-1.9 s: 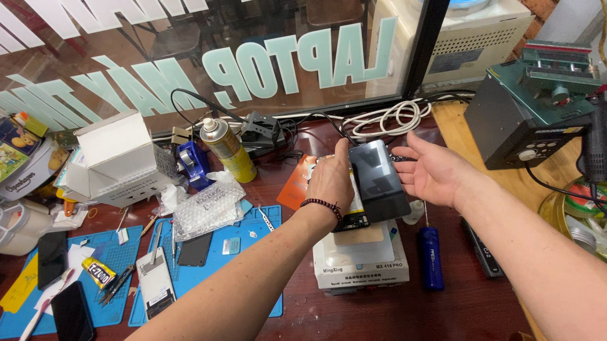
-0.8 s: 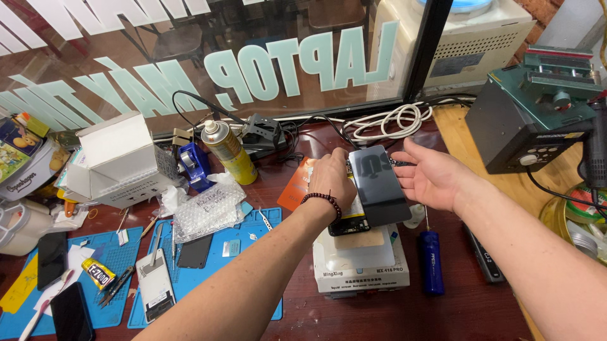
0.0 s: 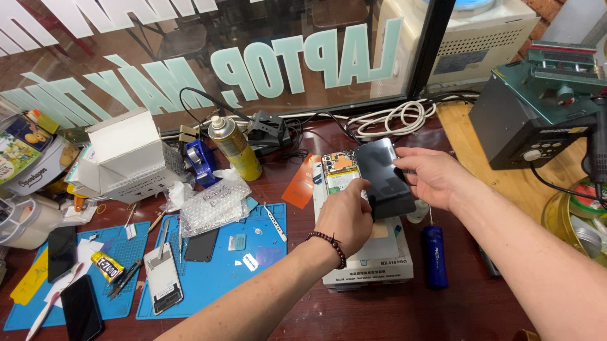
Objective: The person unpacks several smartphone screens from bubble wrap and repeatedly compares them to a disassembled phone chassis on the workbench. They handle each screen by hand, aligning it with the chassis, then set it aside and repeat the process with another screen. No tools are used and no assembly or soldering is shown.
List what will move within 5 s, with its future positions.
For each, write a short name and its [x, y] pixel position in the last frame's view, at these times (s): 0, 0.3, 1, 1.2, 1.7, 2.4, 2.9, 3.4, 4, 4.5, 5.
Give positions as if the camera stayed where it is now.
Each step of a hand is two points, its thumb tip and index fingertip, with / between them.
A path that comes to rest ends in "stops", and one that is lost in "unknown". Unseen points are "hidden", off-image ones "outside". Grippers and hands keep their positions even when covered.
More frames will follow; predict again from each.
smartphone screen: [384, 178] [384, 177] [382, 176] [384, 177] [385, 177] [341, 148] [303, 177] [282, 184] [270, 142] [248, 167] [233, 206]
bubble wrap sleeve with two handwritten lines: [214, 204] [214, 204] [214, 204] [214, 204] [214, 204] [214, 204] [214, 204] [240, 204] [200, 209] [196, 204] [211, 204]
left hand: [360, 213]/[366, 184] [366, 221]/[370, 196] [359, 212]/[370, 208] [363, 213]/[364, 214] [363, 218]/[362, 218] [340, 175]/[346, 171] [267, 213]/[255, 185] [230, 211]/[227, 192] [201, 206]/[200, 203] [202, 193]/[209, 195] [198, 171]/[202, 173]
right hand: [398, 161]/[395, 151] [397, 164]/[393, 150] [395, 164]/[389, 153] [395, 164]/[390, 153] [397, 164]/[394, 154] [354, 137]/[346, 135] [313, 169]/[312, 164] [296, 178]/[298, 174] [288, 139]/[290, 131] [255, 160]/[264, 144] [249, 194]/[257, 187]

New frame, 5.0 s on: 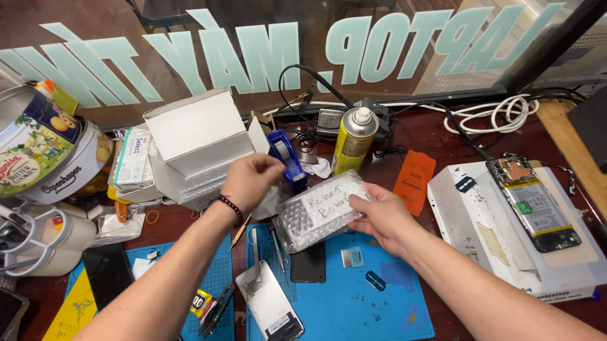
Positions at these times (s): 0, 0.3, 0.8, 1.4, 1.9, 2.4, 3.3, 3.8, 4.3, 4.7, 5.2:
smartphone screen with silver back: hidden hidden [203, 159] [293, 151] [297, 201] [300, 215] [332, 186] [333, 188] stops
plain bubble wrap sleeve: hidden hidden [205, 157] [293, 150] [299, 201] [304, 217] [326, 232] [327, 234] stops
left hand: [281, 169]/[281, 170] [224, 181]/[222, 168] [194, 144]/[196, 148] [236, 144]/[271, 148] [293, 162]/[307, 165] [307, 176]/[318, 182] [333, 200]/[340, 194] [332, 202]/[338, 197] stops
right hand: [351, 197]/[348, 187] [338, 207]/[343, 196] [338, 185]/[339, 176] [335, 154]/[326, 148] [334, 151]/[327, 145] [333, 161]/[325, 166] [351, 135]/[345, 141] [350, 136]/[345, 143] [352, 137]/[346, 144] [355, 142]/[348, 147] [359, 143]/[352, 148]

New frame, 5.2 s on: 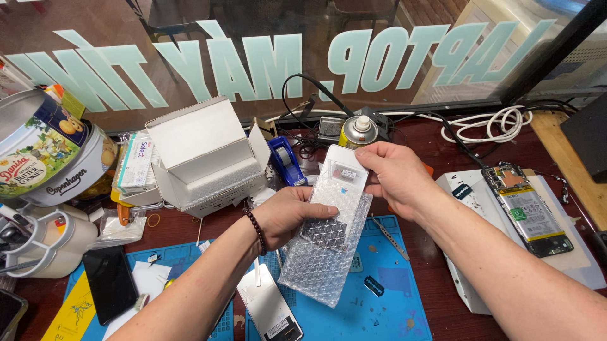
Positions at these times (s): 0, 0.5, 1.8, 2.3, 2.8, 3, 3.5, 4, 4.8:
smartphone screen with silver back: [336, 197] [341, 197] [317, 217] stops
plain bubble wrap sleeve: [326, 242] [324, 238] [296, 231] stops
bubble-wrapped screen marked Reno 7/8: hidden hidden [296, 149] [317, 169] [315, 175] [319, 174] [324, 174] [331, 181] [236, 157]
left hand: [335, 210]/[341, 207] [216, 190]/[230, 170] [285, 172]/[299, 163] [266, 158]/[287, 158] [265, 167]/[285, 166] [258, 174]/[277, 173] [265, 178]/[283, 175] [285, 180]/[305, 180] [211, 177]/[228, 157]
right hand: [360, 151]/[353, 156] [372, 155]/[365, 160] [344, 161]/[336, 155] [372, 156]/[370, 147] [364, 168]/[356, 169] [397, 145]/[385, 148] [401, 138]/[393, 141] [385, 159]/[363, 164] [310, 170]/[304, 178]

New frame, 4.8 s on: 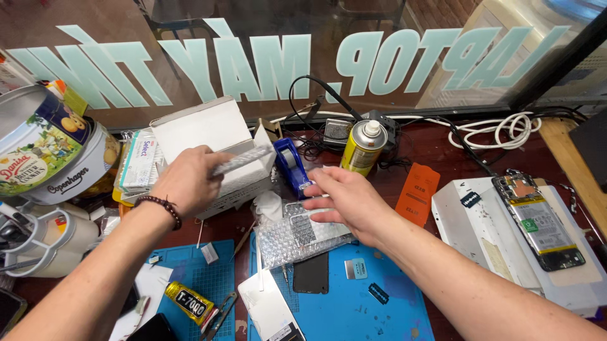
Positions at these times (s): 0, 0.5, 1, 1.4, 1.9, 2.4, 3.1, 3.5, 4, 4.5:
bubble-wrapped screen marked Oppo A38: hidden hidden [239, 168] [218, 142] [327, 208] [337, 179] [347, 190] [379, 219] [393, 237] [390, 238]
left hand: [216, 179]/[234, 159] [226, 183]/[222, 177] [221, 185]/[223, 184] [203, 133]/[204, 136] [309, 188]/[325, 187] [336, 190]/[340, 181] [305, 194]/[316, 188] [334, 219]/[350, 211] [364, 257]/[368, 251] [362, 260]/[364, 256]
right hand: [317, 174]/[311, 182] [339, 182]/[330, 190] [357, 180]/[346, 190] [352, 168]/[343, 176] [362, 167]/[348, 140] [403, 192]/[394, 184] [411, 182]/[407, 180] [421, 170]/[419, 149] [436, 157]/[435, 145] [431, 159]/[429, 148]

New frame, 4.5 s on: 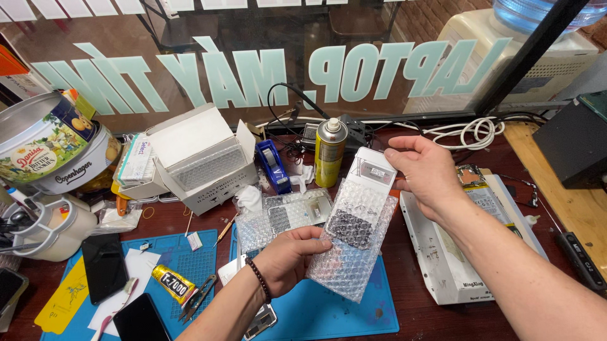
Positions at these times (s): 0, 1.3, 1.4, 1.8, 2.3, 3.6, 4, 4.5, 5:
smartphone screen with silver back: [300, 211] [300, 211] [300, 211] [300, 211] [300, 211] [300, 211] [306, 213] [314, 202] [335, 195]
plain bubble wrap sleeve: [276, 219] [276, 219] [276, 219] [276, 219] [276, 219] [276, 219] [291, 218] [291, 221] [325, 232]
bubble-wrapped screen marked Oppo A38: [354, 224] [352, 225] [351, 224] [351, 224] [347, 227] [225, 163] [214, 176] stops
left hand: [329, 244]/[331, 241] [327, 244]/[326, 241] [328, 244]/[327, 241] [326, 244]/[327, 241] [321, 238]/[328, 237] [202, 173]/[207, 158] [288, 236]/[284, 210] [304, 217]/[304, 214] [333, 222]/[338, 216]
right hand: [388, 153]/[389, 145] [387, 152]/[385, 145] [386, 152]/[384, 145] [385, 151]/[383, 145] [383, 159]/[381, 157] [334, 219]/[339, 221] [338, 226]/[342, 223] [349, 195]/[348, 192] [361, 172]/[352, 172]

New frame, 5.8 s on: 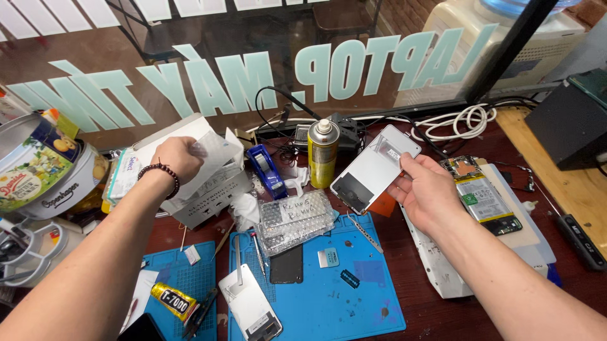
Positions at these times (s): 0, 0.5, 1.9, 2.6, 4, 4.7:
smartphone screen with silver back: [376, 169] [390, 186] [553, 174] [512, 179] [503, 180] [504, 181]
plain bubble wrap sleeve: [211, 152] [224, 155] hidden hidden hidden hidden
left hand: [199, 161]/[201, 154] [217, 160]/[217, 147] [466, 156]/[470, 165] [478, 229]/[475, 219] [467, 239]/[474, 221] [470, 213]/[462, 195]
right hand: [405, 155]/[401, 157] [421, 172]/[416, 172] [516, 176]/[502, 170] [490, 181]/[480, 177] [483, 183]/[474, 179] [482, 182]/[474, 179]

